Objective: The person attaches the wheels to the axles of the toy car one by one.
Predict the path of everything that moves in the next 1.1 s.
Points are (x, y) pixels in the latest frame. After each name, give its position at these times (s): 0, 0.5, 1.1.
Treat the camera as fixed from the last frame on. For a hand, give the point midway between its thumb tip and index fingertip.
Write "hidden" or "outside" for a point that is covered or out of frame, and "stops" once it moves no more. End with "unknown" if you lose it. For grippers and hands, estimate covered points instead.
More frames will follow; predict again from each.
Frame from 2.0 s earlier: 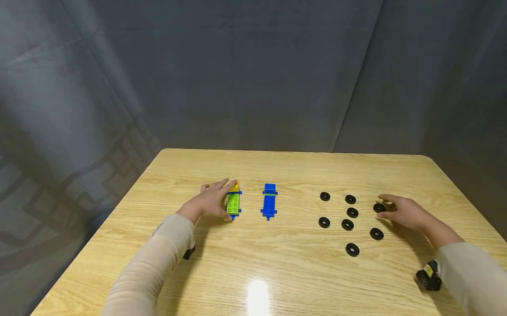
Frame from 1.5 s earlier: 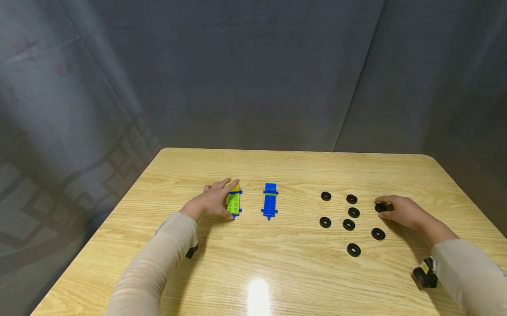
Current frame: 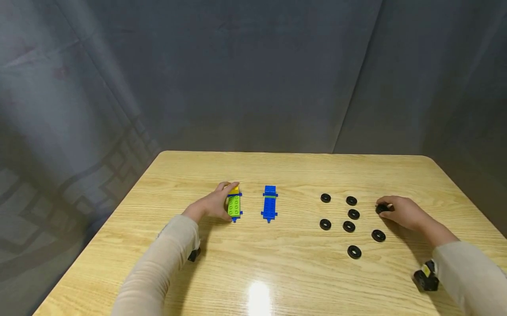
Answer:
black toy wheel: (382, 209) (379, 205) (363, 204)
right hand: (385, 211) (381, 208) (366, 206)

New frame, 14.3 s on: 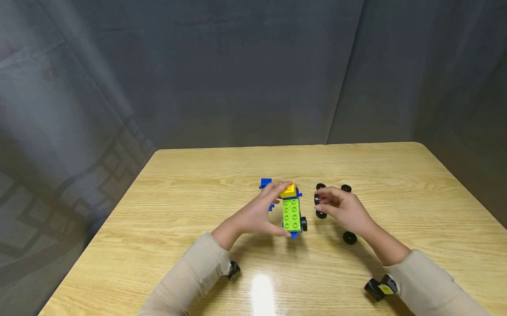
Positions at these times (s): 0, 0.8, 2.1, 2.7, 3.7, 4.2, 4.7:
green and yellow toy car: (291, 210) (295, 214) (293, 213) (293, 213) (297, 212) (297, 216) (300, 221)
black toy wheel: (304, 224) (307, 228) (307, 228) (306, 228) (310, 226) (311, 229) (318, 231)
black toy wheel: (317, 200) (309, 198) (306, 195) (306, 195) (306, 196) (304, 198) (302, 201)
left hand: (296, 209) (299, 213) (298, 212) (298, 212) (300, 211) (297, 195) (298, 201)
right hand: (319, 201) (312, 200) (309, 198) (309, 198) (309, 198) (308, 201) (305, 202)

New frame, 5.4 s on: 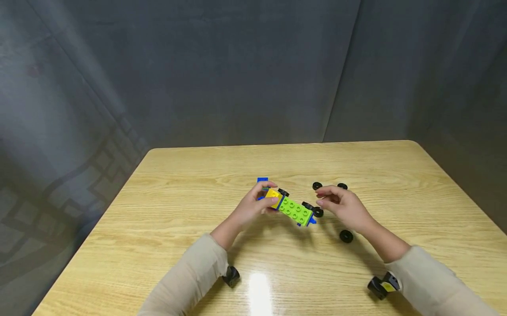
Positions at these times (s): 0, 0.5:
black toy wheel: (307, 206) (302, 193)
right hand: (321, 199) (339, 211)

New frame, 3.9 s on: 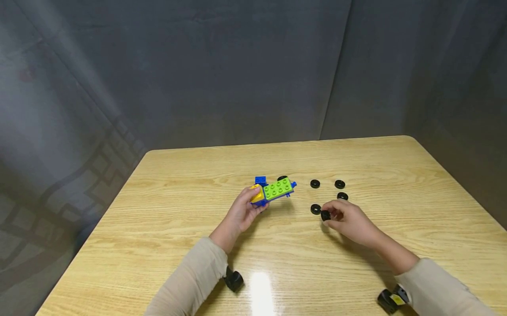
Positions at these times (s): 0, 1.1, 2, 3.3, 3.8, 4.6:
green and yellow toy car: (273, 190) (276, 192) (281, 194) (287, 200) (288, 201) (290, 203)
black toy wheel: (326, 215) (311, 203) (303, 200) (306, 198) stops
left hand: (262, 190) (265, 192) (271, 195) (285, 203) stops
right hand: (327, 218) (315, 207) (308, 204) (310, 202) stops

